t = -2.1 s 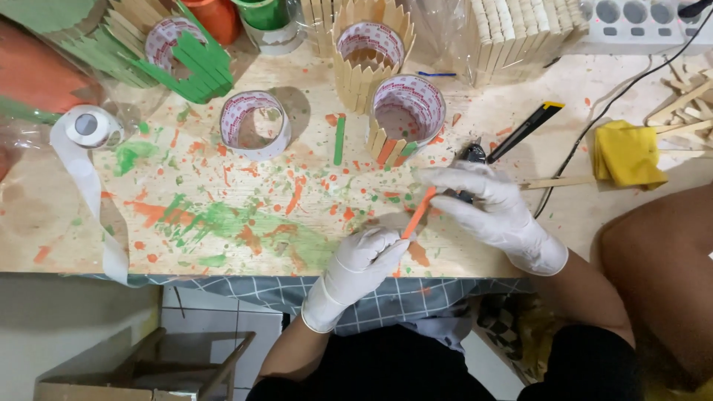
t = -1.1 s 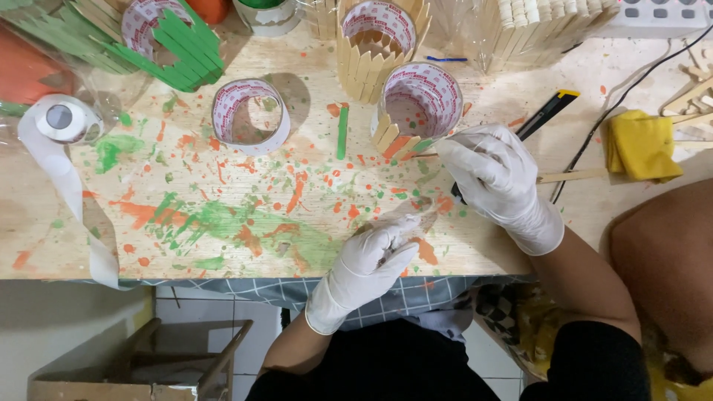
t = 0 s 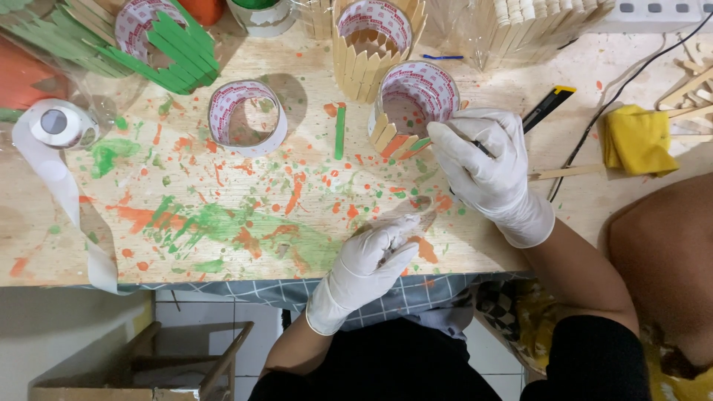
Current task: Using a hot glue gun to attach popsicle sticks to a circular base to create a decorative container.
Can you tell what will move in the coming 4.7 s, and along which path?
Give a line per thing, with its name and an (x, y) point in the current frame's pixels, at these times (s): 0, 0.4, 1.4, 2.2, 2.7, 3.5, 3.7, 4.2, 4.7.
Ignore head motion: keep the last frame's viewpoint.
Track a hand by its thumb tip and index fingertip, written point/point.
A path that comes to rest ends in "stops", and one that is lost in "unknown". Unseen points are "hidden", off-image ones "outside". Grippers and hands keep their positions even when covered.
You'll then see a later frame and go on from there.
orange popsicle stick: hidden hidden hidden hidden (464, 166) (446, 218) (437, 211) (408, 189) (416, 189)
black hot glue gun: (467, 185) (467, 185) (467, 185) (467, 185) (467, 185) (467, 185) (467, 185) (467, 185) (502, 191)
left hand: (425, 239)/(421, 214) (423, 239)/(419, 217) (423, 242)/(420, 220) (422, 243)/(419, 222) (410, 240)/(413, 218) (411, 248)/(414, 254) (405, 243)/(413, 253) (389, 228)/(400, 237) (402, 225)/(403, 241)
right hand: (439, 142)/(429, 129) (440, 144)/(429, 130) (441, 143)/(431, 131) (440, 143)/(432, 130) (494, 150)/(490, 141) (498, 180)/(477, 181) (509, 160)/(495, 158) (470, 206)/(505, 161) (510, 217)/(509, 186)

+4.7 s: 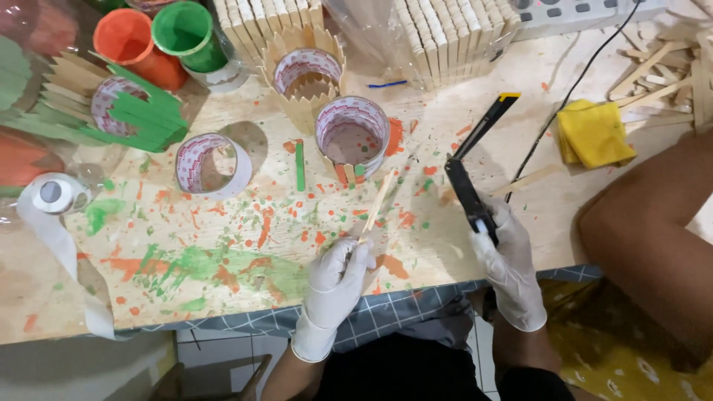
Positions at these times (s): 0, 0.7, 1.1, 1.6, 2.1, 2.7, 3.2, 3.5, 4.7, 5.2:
orange popsicle stick: (375, 208) (389, 228) (394, 230) (399, 229) (398, 228) (397, 228) stops
black hot glue gun: (469, 198) (449, 251) (450, 248) (447, 248) (444, 247) (452, 241) (455, 238) (457, 237) (444, 240) (449, 237)
left hand: (365, 244)/(369, 259) (376, 258)/(369, 262) (378, 260)/(372, 260) (380, 261)/(376, 258) (380, 260)/(374, 258) (380, 261)/(372, 259) (379, 260)/(371, 260) (380, 260)/(372, 260) (373, 262)/(368, 266) (375, 264)/(369, 265)
right hand: (473, 223)/(471, 193) (449, 263)/(456, 236) (453, 266)/(460, 240) (452, 262)/(457, 243) (453, 258)/(458, 249) (453, 250)/(462, 239) (455, 242)/(461, 239) (457, 244)/(465, 236) (450, 253)/(460, 244) (453, 251)/(466, 237)

